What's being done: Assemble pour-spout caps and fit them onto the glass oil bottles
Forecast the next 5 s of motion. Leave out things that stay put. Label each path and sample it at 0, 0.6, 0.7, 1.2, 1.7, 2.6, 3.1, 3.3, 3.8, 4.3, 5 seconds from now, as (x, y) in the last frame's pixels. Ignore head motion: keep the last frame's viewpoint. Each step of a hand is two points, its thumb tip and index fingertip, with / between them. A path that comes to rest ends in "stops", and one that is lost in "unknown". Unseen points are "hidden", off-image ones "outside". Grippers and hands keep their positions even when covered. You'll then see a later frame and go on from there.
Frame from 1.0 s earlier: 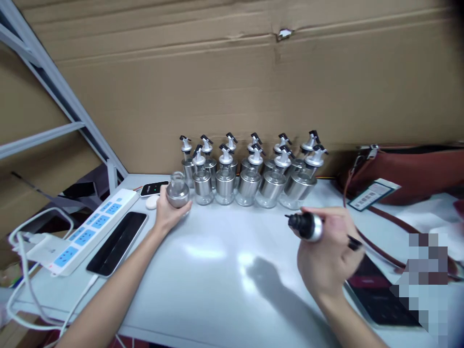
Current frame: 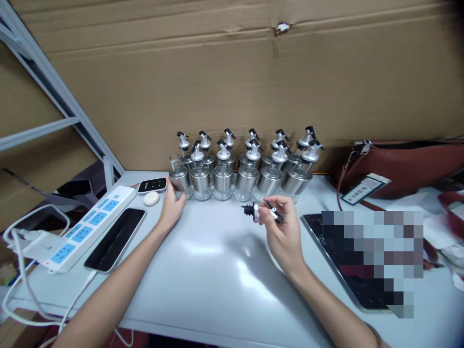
silver pour spout: (259, 213) (232, 217) (229, 222) (230, 225) (230, 230) (220, 222) (221, 228) (221, 233) (225, 231) stops
black ribbed stopper: (249, 210) (225, 219) (222, 224) (222, 233) (226, 237) hidden hidden hidden hidden hidden hidden
black spout lever: (276, 213) (244, 211) (239, 216) (235, 219) (235, 221) (238, 217) stops
small black spout tip: hidden hidden hidden hidden hidden (230, 217) (228, 229) (229, 230) (232, 232) hidden hidden
right hand: (259, 207)/(266, 204) (235, 215)/(237, 214) (231, 219)/(229, 216) (227, 225)/(234, 218) (229, 222)/(230, 223) (247, 221)/(239, 221) (232, 225)/(229, 225) (227, 233)/(227, 238) (234, 224)/(236, 235) (229, 230)/(229, 238) (230, 229)/(229, 238)

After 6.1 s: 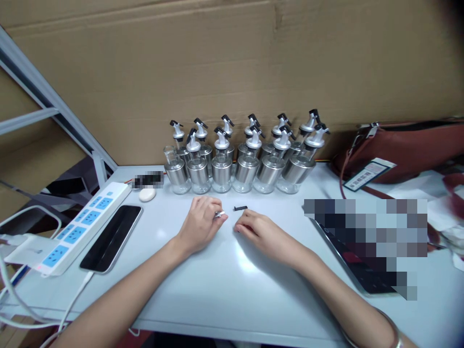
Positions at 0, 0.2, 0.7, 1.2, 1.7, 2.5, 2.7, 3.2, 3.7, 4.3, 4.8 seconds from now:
glass oil bottle with steel sleeve: (198, 171) (198, 171) (198, 171) (198, 171) (198, 171) (198, 171) (198, 171) (199, 178) (199, 216) (186, 223) (187, 224)
silver pour spout: (219, 215) (218, 214) (226, 221) (231, 221) (199, 201) (205, 206) stops
silver pour spout: (194, 144) (194, 144) (194, 144) (194, 144) (194, 144) (194, 144) (194, 144) (196, 153) (224, 211) (234, 222) (234, 224)
black ribbed stopper: hidden hidden hidden (238, 222) (233, 227) (208, 245) stops
black spout lever: (192, 133) (192, 133) (192, 133) (192, 133) (192, 133) (192, 133) (192, 133) (196, 142) (236, 206) (249, 222) (250, 232)
left hand: (225, 214)/(222, 215) (225, 215)/(222, 213) (227, 225)/(222, 222) (227, 217)/(220, 226) (202, 195)/(191, 212) (196, 193)/(186, 176) (189, 168)/(174, 148) (200, 164)/(193, 149) (216, 216)/(228, 200) (228, 226)/(230, 214) (227, 225)/(229, 215)
right hand: (238, 226)/(235, 236) (240, 227)/(235, 236) (234, 218)/(225, 220) (234, 216)/(244, 224) (241, 232)/(239, 241) (216, 232)/(206, 223) (230, 216)/(222, 215) (245, 209)/(234, 208) (235, 226)/(234, 214) (231, 224)/(239, 224) (233, 230)/(238, 233)

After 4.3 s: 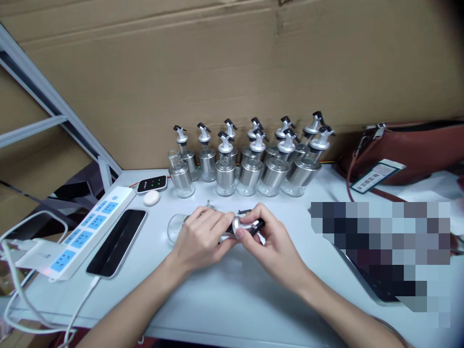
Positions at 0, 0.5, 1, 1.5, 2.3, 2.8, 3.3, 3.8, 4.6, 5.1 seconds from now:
glass oil bottle with steel sleeve: (191, 228) (191, 229) (182, 224) (183, 182) (206, 176) stops
silver pour spout: (239, 227) (240, 229) (244, 238) (282, 197) (272, 198) (244, 215) (233, 224) (230, 227) (222, 219) (223, 221)
black ribbed stopper: (232, 226) (231, 227) (235, 230) (274, 189) (262, 192) hidden hidden hidden hidden hidden
black spout lever: (255, 227) (257, 237) (257, 263) (303, 212) (291, 208) (257, 222) (243, 221) (238, 221) (246, 211) (244, 211)
left hand: (233, 230)/(235, 219) (232, 229)/(235, 219) (232, 229)/(235, 216) (190, 163)/(182, 151) (211, 159)/(205, 140) (233, 231)/(241, 208) (229, 232)/(235, 217) (230, 230)/(232, 225) (226, 218)/(225, 219) (228, 219)/(226, 221)
right hand: (236, 229)/(244, 228) (239, 236)/(244, 238) (243, 250)/(244, 254) (273, 205)/(289, 202) (268, 205)/(277, 201) (243, 224)/(243, 220) (232, 234)/(237, 214) (233, 231)/(235, 218) (256, 212)/(250, 212) (251, 217)/(245, 216)

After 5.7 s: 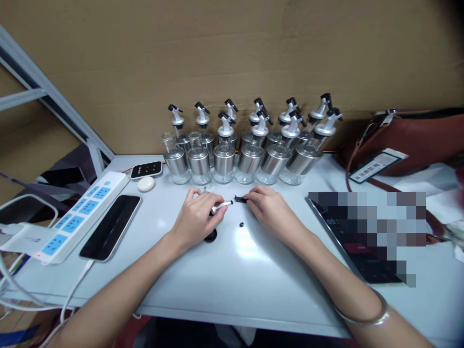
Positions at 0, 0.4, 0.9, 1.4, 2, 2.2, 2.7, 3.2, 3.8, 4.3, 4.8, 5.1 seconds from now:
silver pour spout: (220, 207) (224, 207) (229, 208) (226, 212) (226, 213) (226, 214) (226, 215) (227, 214) (223, 210) (220, 207) stops
small black spout tip: (232, 202) hidden hidden hidden hidden hidden hidden hidden hidden (242, 212) hidden hidden
left hand: (224, 205)/(223, 206) (227, 208)/(227, 207) (229, 210)/(231, 207) (225, 212)/(233, 211) (229, 212)/(231, 212) (229, 213)/(231, 214) (229, 214)/(230, 216) (231, 216)/(233, 213) (221, 206)/(223, 209) stops
right hand: (248, 200)/(241, 200) (234, 206)/(231, 210) (237, 205)/(235, 216) (232, 210)/(232, 221) (230, 210)/(229, 218) (229, 210)/(229, 220) (229, 211)/(229, 221) (233, 206)/(234, 221) (246, 193)/(250, 212) (246, 210)/(240, 216) (240, 221)/(238, 222) (245, 223)/(241, 226)

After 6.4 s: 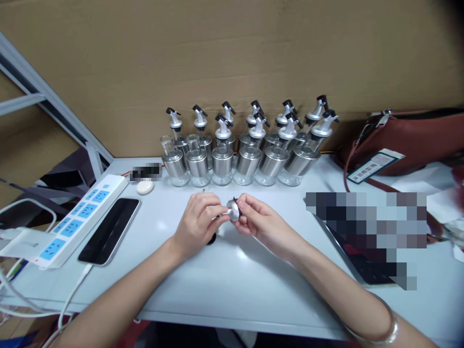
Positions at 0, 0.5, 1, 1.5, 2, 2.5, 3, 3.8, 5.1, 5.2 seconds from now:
glass oil bottle with steel sleeve: (222, 161) (222, 161) (222, 161) (222, 161) (222, 161) (222, 161) (222, 161) (240, 187) (250, 221) (248, 218)
silver pour spout: (231, 211) (223, 212) (217, 215) (210, 212) (202, 196) (204, 202) hidden hidden hidden hidden
black ribbed stopper: hidden (229, 214) (225, 219) (218, 217) (234, 215) (223, 240) stops
silver and black pour-spout cap: (223, 128) (223, 128) (223, 128) (223, 128) (223, 128) (223, 128) (223, 128) (222, 131) (210, 154) (202, 149)
left hand: (227, 217)/(228, 212) (219, 205)/(209, 216) (215, 197)/(199, 214) (211, 194)/(193, 214) (194, 182)/(192, 196) (208, 209)/(199, 204) (208, 178)/(200, 163) (236, 149)/(206, 127) (234, 149)/(223, 164) (233, 145)/(218, 153)
right hand: (237, 201)/(241, 215) (227, 210)/(237, 219) (226, 222)/(233, 232) (224, 221)/(226, 233) (238, 219)/(234, 220) (228, 245)/(218, 235) (239, 212)/(233, 214) (240, 208)/(266, 166) (269, 223)/(227, 224) (268, 218)/(225, 218)

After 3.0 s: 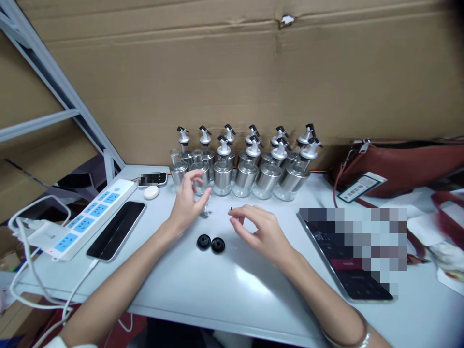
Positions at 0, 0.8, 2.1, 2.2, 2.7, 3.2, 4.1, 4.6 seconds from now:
glass oil bottle with steel sleeve: (223, 174) (234, 197) (240, 224) (239, 222) (241, 193) (227, 177) (227, 176) (224, 166)
silver and black pour-spout cap: (224, 147) (220, 152) (211, 168) (205, 164) (225, 174) (216, 172) (222, 177) (226, 189)
left hand: (209, 188)/(203, 174) (230, 166)/(209, 148) (229, 166)/(222, 176) (229, 162)/(218, 168) (245, 185)/(244, 170) (233, 177)/(228, 158) (229, 184)/(222, 156) (221, 195)/(230, 173)
right hand: (233, 219)/(228, 220) (234, 215)/(256, 180) (254, 227)/(221, 227) (254, 223)/(220, 222) (238, 213)/(259, 176) (256, 200)/(282, 168) (261, 197)/(267, 181) (261, 196)/(261, 186)

